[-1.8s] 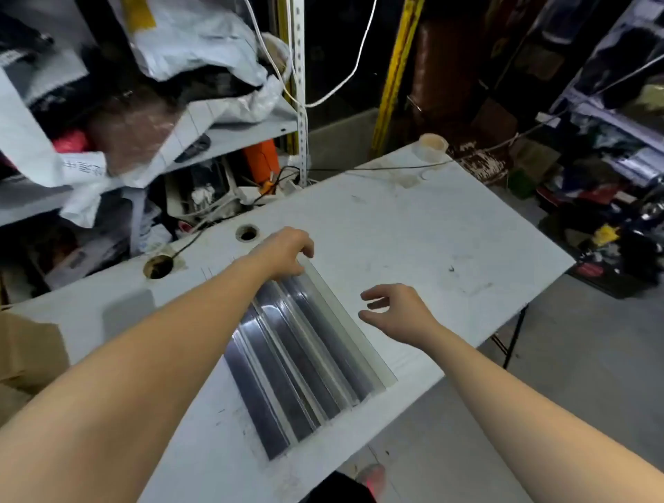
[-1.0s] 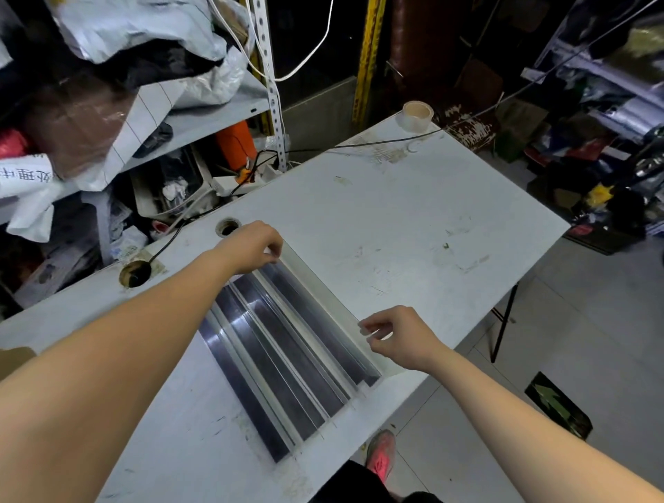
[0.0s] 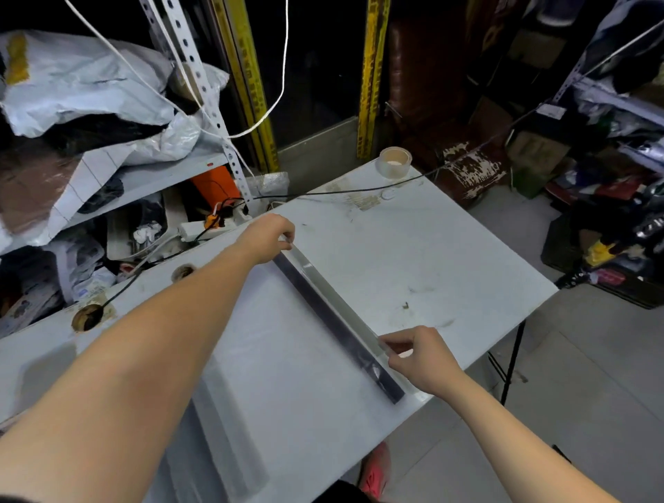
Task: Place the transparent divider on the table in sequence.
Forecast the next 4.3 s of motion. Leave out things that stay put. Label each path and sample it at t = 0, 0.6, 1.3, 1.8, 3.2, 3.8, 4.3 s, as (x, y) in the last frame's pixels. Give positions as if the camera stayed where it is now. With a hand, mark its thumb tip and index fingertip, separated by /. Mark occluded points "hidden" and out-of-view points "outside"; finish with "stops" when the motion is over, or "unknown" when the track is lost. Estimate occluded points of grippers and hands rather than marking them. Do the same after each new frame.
transparent divider with black strip: (340, 319) (389, 277) (410, 260) stops
transparent divider with black strip: (230, 430) (230, 430) (230, 430) (230, 430) (230, 430) (230, 430) (221, 412)
left hand: (289, 246)/(290, 244) (344, 209)/(343, 207) (371, 193)/(374, 192) (373, 190)/(378, 181) (120, 388)/(99, 365) (127, 367)/(127, 346) (161, 349)/(175, 343)
right hand: (390, 355)/(377, 341) (437, 306)/(425, 296) (459, 289)/(447, 279) (465, 286)/(454, 275) (251, 343)/(242, 307) (192, 393)/(201, 358) (219, 414)/(220, 394)

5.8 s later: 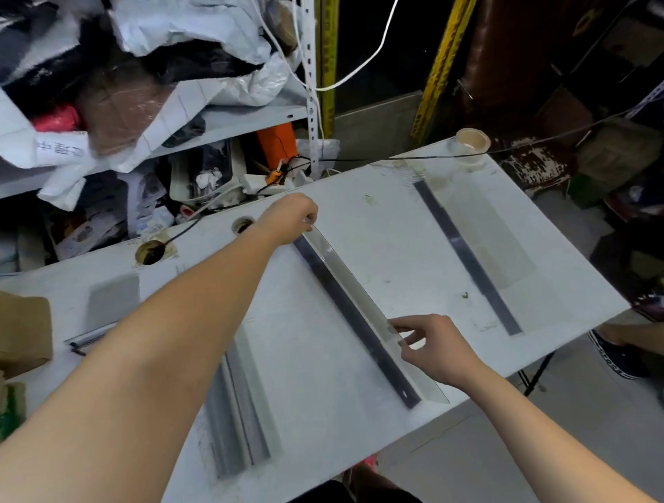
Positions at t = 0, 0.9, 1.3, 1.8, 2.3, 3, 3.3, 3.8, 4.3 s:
transparent divider with black strip: (358, 314) (409, 294) (410, 288) (412, 285) (399, 286) stops
transparent divider with black strip: (249, 399) (249, 399) (249, 399) (249, 399) (249, 399) (249, 399) (249, 399) (249, 399) (246, 381)
left hand: (306, 226)/(307, 225) (371, 207)/(374, 204) (371, 200)/(372, 197) (366, 198)/(369, 195) (370, 201)/(379, 187) (244, 226)/(228, 215) (176, 277)/(164, 269) (201, 324)/(205, 295) (208, 334)/(219, 331)
right hand: (407, 346)/(383, 331) (454, 326)/(439, 306) (455, 322)/(437, 300) (457, 317)/(437, 300) (447, 312)/(443, 286) (340, 255)/(336, 225) (274, 271)/(270, 237) (239, 350)/(242, 310) (264, 386)/(263, 352)

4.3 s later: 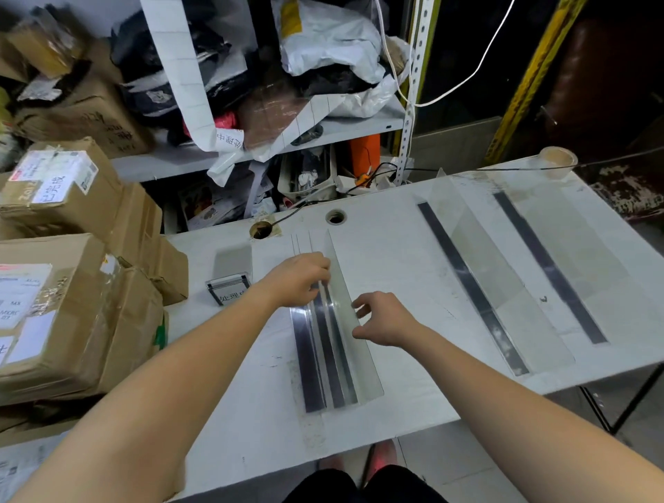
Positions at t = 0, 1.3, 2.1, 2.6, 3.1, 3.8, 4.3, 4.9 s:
transparent divider with black strip: (340, 330) (383, 308) (389, 302) (391, 305) (392, 306) (389, 295) stops
left hand: (314, 287)/(322, 286) (364, 229)/(364, 224) (373, 217)/(374, 211) (374, 216)/(374, 211) (373, 217)/(381, 204) (284, 228)/(286, 220) (245, 279)/(245, 253) (289, 293)/(303, 269)
right hand: (358, 333)/(355, 310) (427, 343)/(410, 321) (429, 342)/(412, 318) (428, 346)/(414, 321) (429, 343)/(416, 319) (370, 282)/(370, 256) (316, 286)/(318, 259) (314, 340)/(319, 313)

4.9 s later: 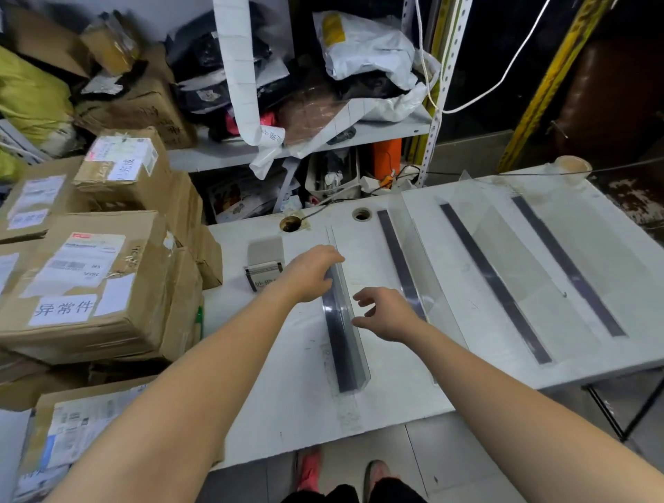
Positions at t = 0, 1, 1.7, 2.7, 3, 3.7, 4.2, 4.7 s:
transparent divider with black strip: (343, 325) (339, 318) (344, 307) (340, 313) stops
left hand: (328, 278)/(341, 256) (317, 262)/(320, 263) (324, 226)/(323, 222) (325, 230)/(326, 225) (326, 231)/(330, 218) (325, 228)/(326, 219) (324, 225)/(328, 209) (287, 243)/(286, 228)
right hand: (353, 321)/(356, 298) (362, 335)/(354, 314) (371, 336)/(354, 318) (363, 345)/(352, 322) (357, 340)/(355, 320) (361, 340)/(354, 321) (357, 323)/(359, 304) (356, 313)/(353, 292)

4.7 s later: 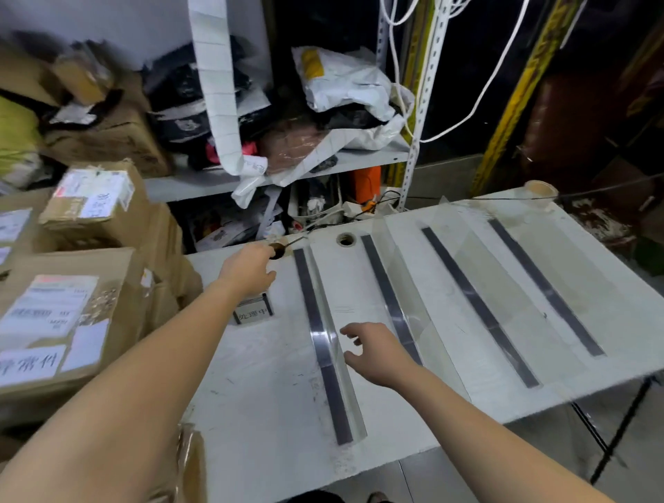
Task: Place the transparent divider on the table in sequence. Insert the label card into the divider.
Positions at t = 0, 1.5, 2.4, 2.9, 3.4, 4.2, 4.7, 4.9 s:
label card holder reading 待处理: hidden (246, 298) (265, 264) (265, 272) (268, 271) (274, 289) stops
label card holder reading 异常件: hidden hidden hidden (237, 307) (229, 281) (229, 262) (244, 242) (258, 228)
label card holder reading 处理中: (252, 310) (251, 313) (253, 312) (243, 322) stops
left hand: (271, 274)/(269, 258) (219, 306)/(219, 288) (243, 298)/(244, 298) (214, 317)/(217, 320) (210, 279)/(222, 274) (215, 264)/(219, 254) (229, 242)/(235, 232) (244, 226)/(250, 216)
right hand: (346, 346)/(341, 323) (260, 293)/(260, 297) (277, 251)/(273, 253) (277, 258)/(274, 260) (281, 260)/(278, 264) (291, 277)/(287, 281) (294, 248)/(294, 234) (313, 232)/(317, 217)

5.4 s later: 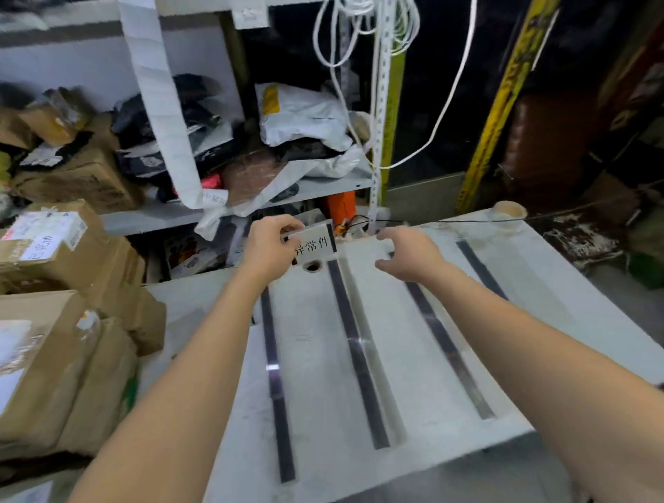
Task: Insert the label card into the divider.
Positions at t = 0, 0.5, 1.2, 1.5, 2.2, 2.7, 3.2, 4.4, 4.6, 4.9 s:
label card holder reading 异常件: (312, 244) (499, 234) (478, 251) (463, 252) (453, 261) (453, 261) (453, 261) hidden hidden hidden
label card holder reading 处理中: (199, 352) (199, 352) (199, 352) (199, 352) (199, 352) (199, 352) (199, 352) (198, 354) (192, 349) (181, 330)
left hand: (297, 239)/(303, 228) (484, 223)/(488, 214) (463, 249)/(472, 249) (449, 251)/(454, 249) (452, 244)/(444, 229) (349, 292)/(329, 282) (197, 364)/(182, 358) (178, 361)/(168, 349) (176, 357)/(172, 346) (167, 339)/(161, 335)
right hand: (379, 263)/(382, 237) (560, 268)/(558, 242) (567, 247)/(566, 231) (551, 246)/(549, 233) (531, 251)/(520, 235) (454, 255)/(436, 236) (315, 293)/(304, 274) (209, 337)/(205, 343) (200, 333)/(196, 339) (185, 319)/(185, 316)

